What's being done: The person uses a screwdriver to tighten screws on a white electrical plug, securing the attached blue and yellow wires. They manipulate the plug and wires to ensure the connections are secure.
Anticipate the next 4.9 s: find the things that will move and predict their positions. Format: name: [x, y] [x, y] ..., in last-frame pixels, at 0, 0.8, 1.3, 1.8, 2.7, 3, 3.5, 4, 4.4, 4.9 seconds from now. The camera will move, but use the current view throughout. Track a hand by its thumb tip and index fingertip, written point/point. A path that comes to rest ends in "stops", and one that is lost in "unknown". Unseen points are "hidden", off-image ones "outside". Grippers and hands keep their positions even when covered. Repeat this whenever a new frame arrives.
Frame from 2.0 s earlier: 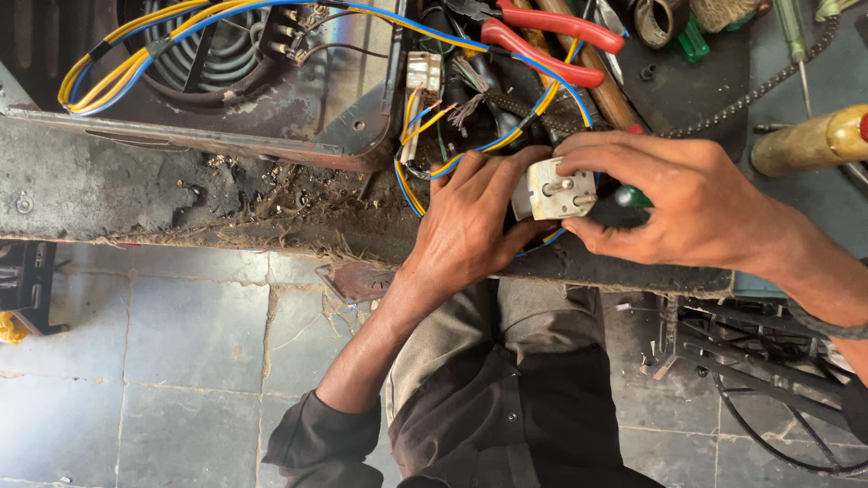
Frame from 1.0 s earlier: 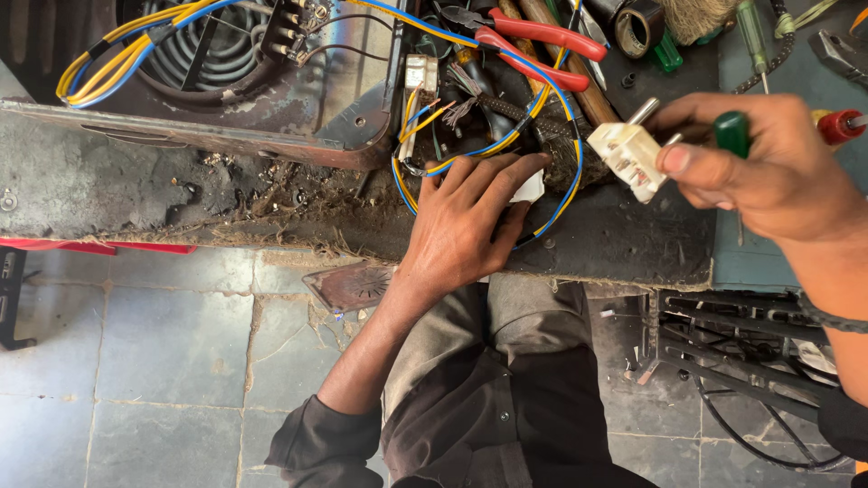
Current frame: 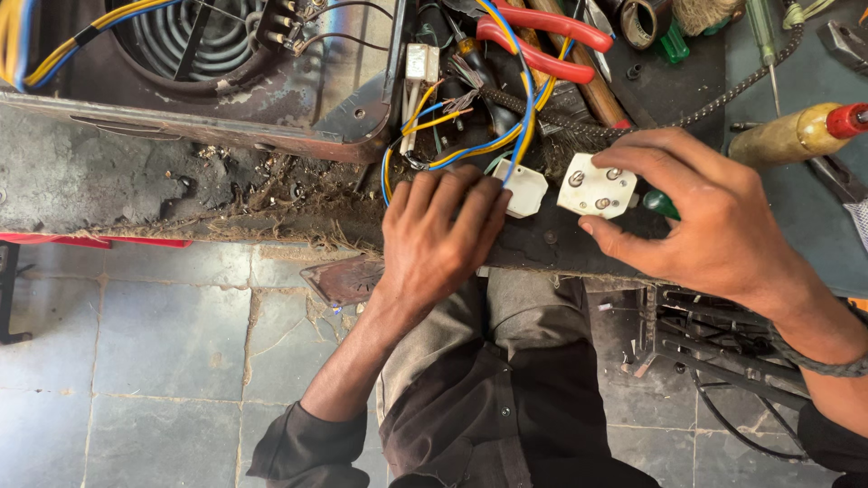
white three-pin plug body: [597, 187] [517, 178] [532, 170] [536, 168] [515, 134] [507, 126] [515, 127] [517, 130] [512, 132] [508, 135]
green-handled screwdriver: [659, 203] [559, 212] [587, 231] [596, 238] [654, 215] [679, 161] [625, 182] [619, 179] [600, 192] [584, 170]
blue and yellow wire bundle: [515, 47] [491, 60] [488, 62] [492, 62] [483, 26] stops
left hand: [503, 196]/[490, 179] [524, 218]/[494, 151] [517, 217]/[491, 149] [522, 219]/[491, 148] [446, 55]/[559, 80] [442, 61]/[549, 84] [467, 67]/[558, 93] [472, 70]/[555, 102] [466, 65]/[540, 114] [457, 77]/[540, 114]
right hand: [587, 221]/[598, 155] [579, 184]/[521, 155] [562, 204]/[531, 192] [577, 185]/[566, 181] [612, 177]/[610, 166] [718, 176]/[717, 169] [643, 182]/[656, 172] [623, 190]/[645, 177] [592, 210]/[616, 173] [586, 210]/[618, 159]

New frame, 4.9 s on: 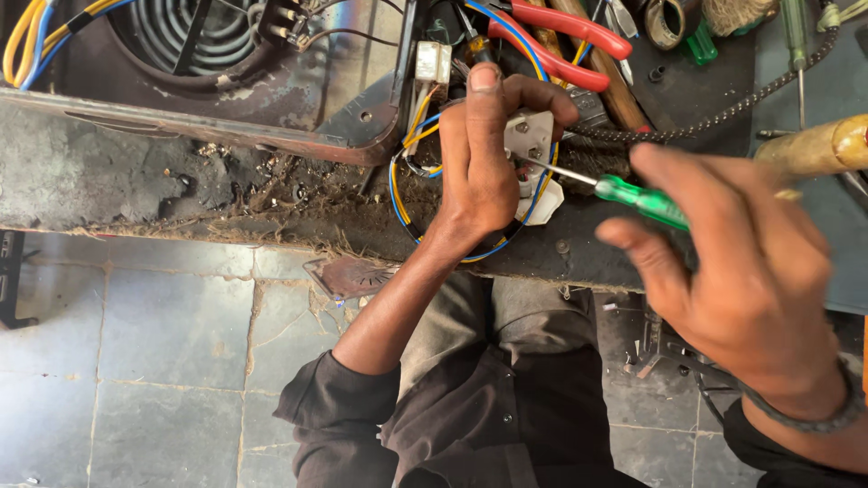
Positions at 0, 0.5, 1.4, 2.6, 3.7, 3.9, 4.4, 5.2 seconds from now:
green-handled screwdriver: [610, 187] [712, 207] [562, 206] [645, 209] [617, 223] [612, 230] [635, 212] [603, 202]
left hand: [476, 81]/[564, 121] [474, 76]/[566, 117] [486, 74]/[565, 121] [471, 68]/[565, 118] [478, 72]/[558, 127] [480, 69]/[556, 131] [493, 81]/[565, 127] [491, 74]/[553, 117]
right hand: [609, 229]/[648, 177] [680, 199]/[719, 167] [536, 164]/[548, 147] [671, 228]/[743, 220] [614, 250]/[671, 236] [612, 256]/[656, 243] [614, 223]/[619, 191] [608, 221]/[643, 180]

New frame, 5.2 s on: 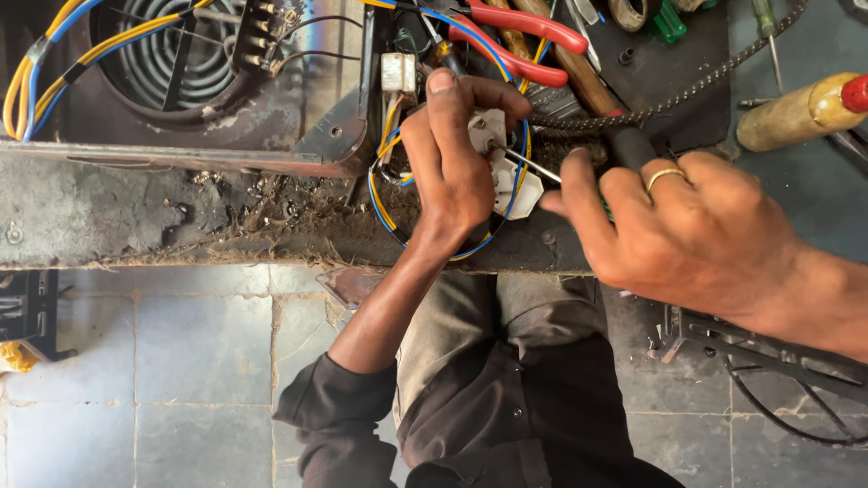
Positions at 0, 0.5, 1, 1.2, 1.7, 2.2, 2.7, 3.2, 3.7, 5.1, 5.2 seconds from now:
white three-pin plug body: [488, 137] [478, 139] [478, 137] [478, 136] [478, 137] [479, 136] [479, 136] [484, 134] [483, 137] [474, 123] [473, 128]
green-handled screwdriver: [572, 186] [562, 180] [585, 178] [586, 179] [561, 191] [560, 196] [558, 208] [545, 214] [519, 211] [550, 200] [551, 198]
left hand: [438, 76]/[515, 107] [417, 84]/[509, 107] [414, 82]/[508, 110] [411, 82]/[509, 107] [408, 85]/[506, 106] [408, 84]/[507, 105] [408, 87]/[508, 106] [426, 83]/[513, 112] [437, 77]/[512, 116] [411, 83]/[511, 90] [410, 86]/[506, 84]
right hand: [580, 204]/[609, 159] [552, 208]/[567, 177] [565, 210]/[594, 152] [582, 200]/[588, 176] [568, 200]/[576, 181] [562, 205]/[584, 184] [555, 219]/[583, 195] [535, 235]/[581, 202] [517, 238]/[567, 201] [572, 220]/[534, 206] [569, 219]/[539, 205]

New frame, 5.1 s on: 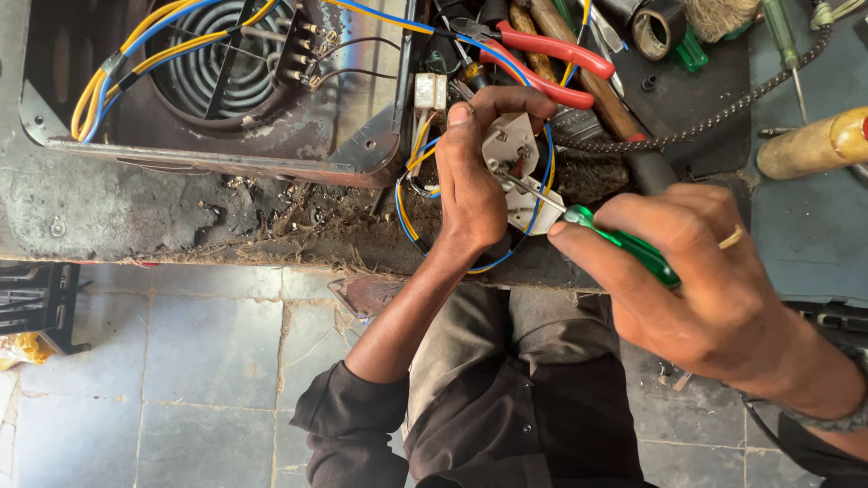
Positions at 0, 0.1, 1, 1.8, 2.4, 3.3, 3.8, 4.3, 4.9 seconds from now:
white three-pin plug body: [510, 148] [508, 152] [505, 156] [504, 156] [507, 157] [505, 158] [502, 160] [506, 167] [514, 176]
green-handled screwdriver: [583, 218] [584, 217] [567, 215] [605, 219] [602, 215] [611, 206] [642, 215] [556, 232] [564, 274]
small white cord clamp: hidden hidden [514, 195] [564, 205] [551, 205] [551, 205] [551, 205] hidden hidden
left hand: [457, 109]/[544, 120] [455, 112]/[539, 114] [443, 110]/[532, 127] [441, 113]/[525, 132] [443, 112]/[528, 132] [441, 113]/[529, 133] [433, 117]/[523, 131] [441, 132]/[525, 147] [454, 130]/[534, 152]
right hand: [602, 238]/[569, 222] [599, 237]/[574, 222] [518, 203]/[535, 187] [560, 219]/[576, 202] [560, 215]/[576, 186] [631, 221]/[670, 195] [610, 202]/[605, 184] [513, 212]/[514, 223] [531, 230]/[528, 259]

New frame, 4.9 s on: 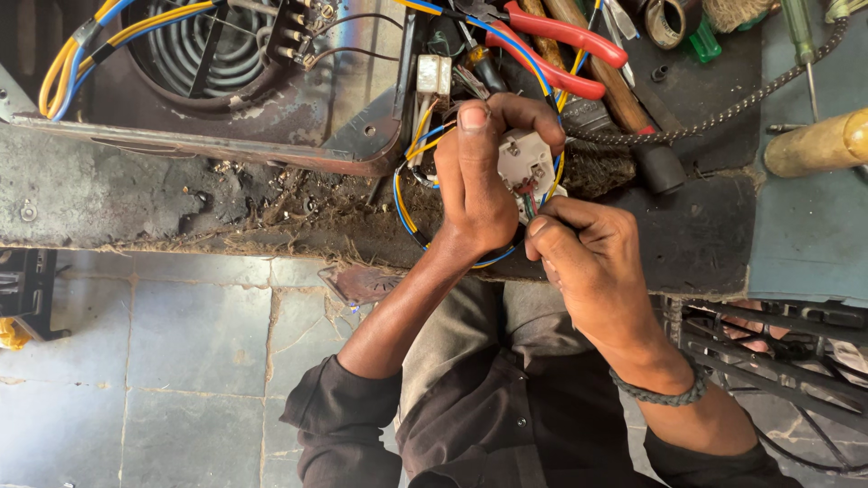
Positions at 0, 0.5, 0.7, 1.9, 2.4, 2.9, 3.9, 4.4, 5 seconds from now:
white three-pin plug body: [525, 165] [522, 163] [520, 166] [520, 146] [542, 131] [572, 150] [581, 111] [569, 104] [583, 133]
green-handled screwdriver: [570, 271] [556, 267] [546, 281] [594, 277] [654, 222] [673, 171] [726, 163] [693, 168] [700, 165]
short green wire scrap: [528, 206] [521, 216] [520, 228] hidden [698, 71] stops
left hand: [463, 112]/[546, 140] [462, 109]/[544, 142] [458, 109]/[540, 136] [455, 94]/[540, 121] [511, 117]/[535, 71] [558, 116]/[594, 99] [586, 151]/[565, 96] [568, 144]/[549, 90] [612, 187]/[578, 104]
right hand: [537, 224]/[532, 254] [533, 206]/[524, 230] [522, 221]/[517, 245] [544, 242]/[546, 246] [574, 196]/[609, 129] [607, 122]/[619, 103] [769, 164]/[789, 151] [766, 174]/[747, 150] [768, 149]/[711, 163]

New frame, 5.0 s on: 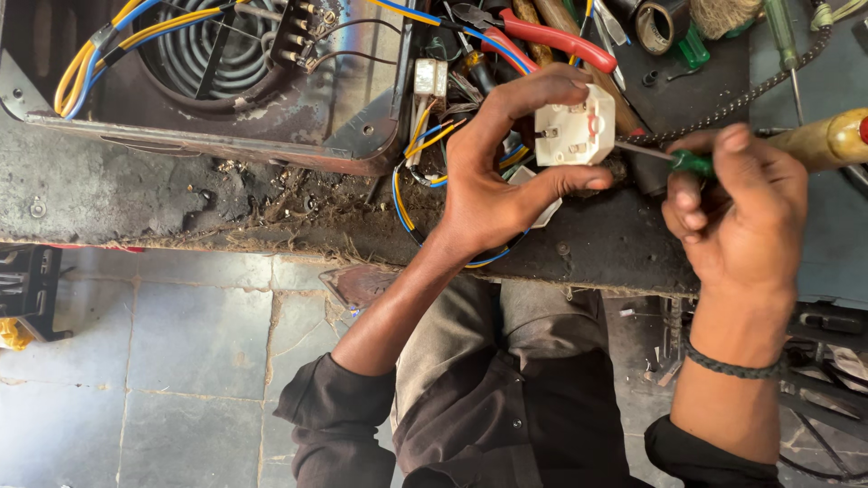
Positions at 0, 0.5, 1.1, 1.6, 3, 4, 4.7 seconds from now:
white three-pin plug body: [575, 129] [588, 141] [588, 144] [587, 150] [578, 149] stops
green-handled screwdriver: [686, 161] [692, 157] [692, 159] [692, 154] [701, 148] [703, 142] [688, 144]
left hand: [603, 180]/[570, 101] [609, 195]/[586, 120] [607, 197]/[589, 132] [608, 203]/[588, 143] [600, 202]/[577, 141] stops
right hand: [749, 144]/[696, 159] [744, 141]/[703, 153] [744, 127]/[688, 158] [745, 130]/[709, 147] [778, 109]/[715, 150] [748, 137]/[728, 146] [707, 142]/[713, 141]

